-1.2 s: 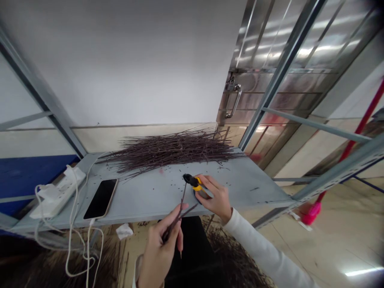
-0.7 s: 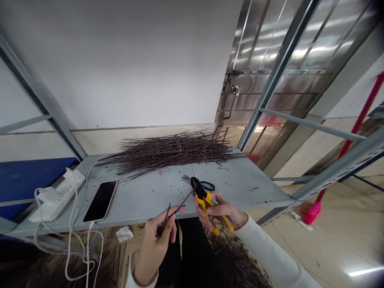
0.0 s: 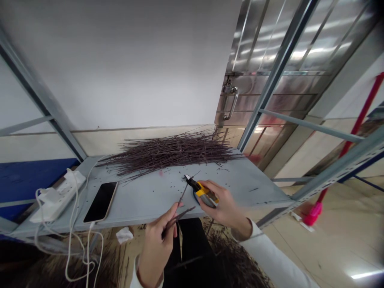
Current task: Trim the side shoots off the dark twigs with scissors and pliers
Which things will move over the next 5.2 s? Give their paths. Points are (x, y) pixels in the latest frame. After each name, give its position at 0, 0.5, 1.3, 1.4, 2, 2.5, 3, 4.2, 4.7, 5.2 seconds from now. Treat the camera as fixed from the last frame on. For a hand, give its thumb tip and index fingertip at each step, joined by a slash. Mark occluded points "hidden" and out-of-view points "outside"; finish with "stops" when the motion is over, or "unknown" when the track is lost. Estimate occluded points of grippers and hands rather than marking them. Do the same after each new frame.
yellow-handled cutting pliers: (201, 193) (205, 216) (207, 200) (208, 202) (204, 204) (200, 195) (206, 221) (215, 182) (226, 183) (227, 184)
small bunch of dark twigs: (169, 225) (160, 218) (163, 218) (163, 219) (166, 224) (165, 224) hidden (155, 214) (160, 208) (158, 203)
left hand: (170, 219)/(179, 202) (164, 213)/(174, 208) (167, 213)/(176, 213) (168, 214)/(176, 211) (172, 219)/(180, 214) (169, 220)/(177, 218) unknown
right hand: (200, 199)/(196, 185) (205, 230)/(196, 226) (206, 210)/(200, 192) (205, 212)/(200, 194) (202, 214)/(193, 197) (204, 202)/(198, 187) (203, 238)/(196, 234) (213, 188)/(213, 178) (218, 179)/(214, 177) (181, 219)/(178, 223)

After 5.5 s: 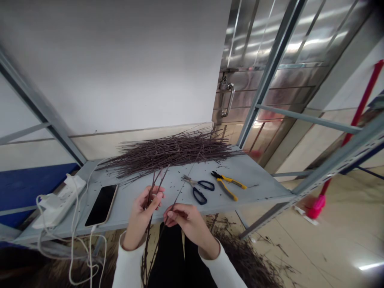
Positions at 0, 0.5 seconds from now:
left hand: (163, 194)/(163, 192) (158, 206)/(157, 200)
right hand: (168, 211)/(166, 220) (159, 195)/(160, 204)

